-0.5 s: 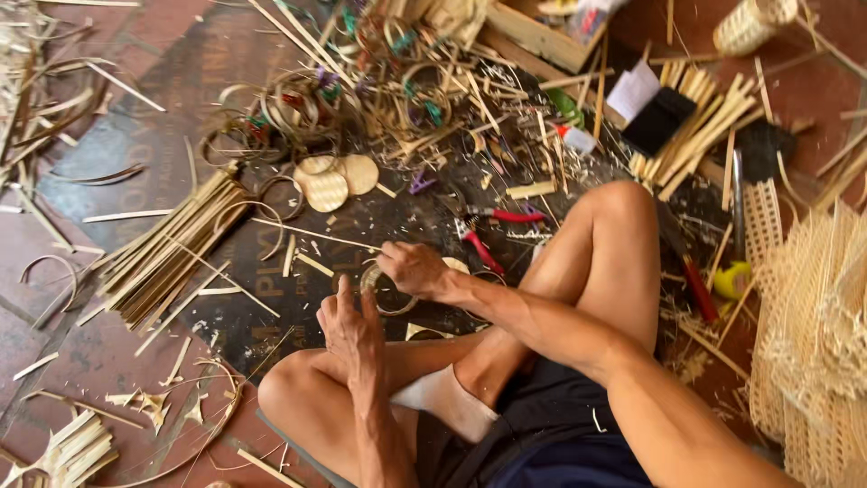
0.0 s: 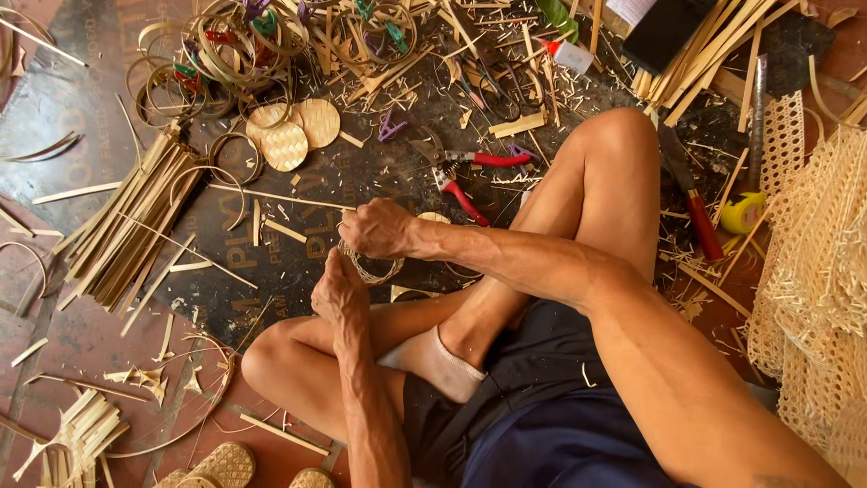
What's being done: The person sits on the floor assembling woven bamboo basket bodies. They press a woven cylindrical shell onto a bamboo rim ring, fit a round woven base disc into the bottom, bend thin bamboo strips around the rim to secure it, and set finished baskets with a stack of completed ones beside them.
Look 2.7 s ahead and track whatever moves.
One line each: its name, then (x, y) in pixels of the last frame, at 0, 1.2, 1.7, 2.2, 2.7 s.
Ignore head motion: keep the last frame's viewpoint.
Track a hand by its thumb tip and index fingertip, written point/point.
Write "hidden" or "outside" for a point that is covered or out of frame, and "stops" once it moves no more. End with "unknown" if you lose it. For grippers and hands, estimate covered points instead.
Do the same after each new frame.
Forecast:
woven cylindrical bamboo basket shell: (371, 258) (376, 240) (375, 236) (378, 237) (362, 258)
left hand: (342, 254)/(336, 251) (356, 224)/(349, 241) (360, 258)/(337, 248) (365, 264)/(347, 247) (331, 283)/(311, 270)
right hand: (351, 236)/(360, 232) (386, 222)/(376, 213) (393, 223)/(395, 213) (393, 234)/(391, 223) (686, 14)/(709, 13)

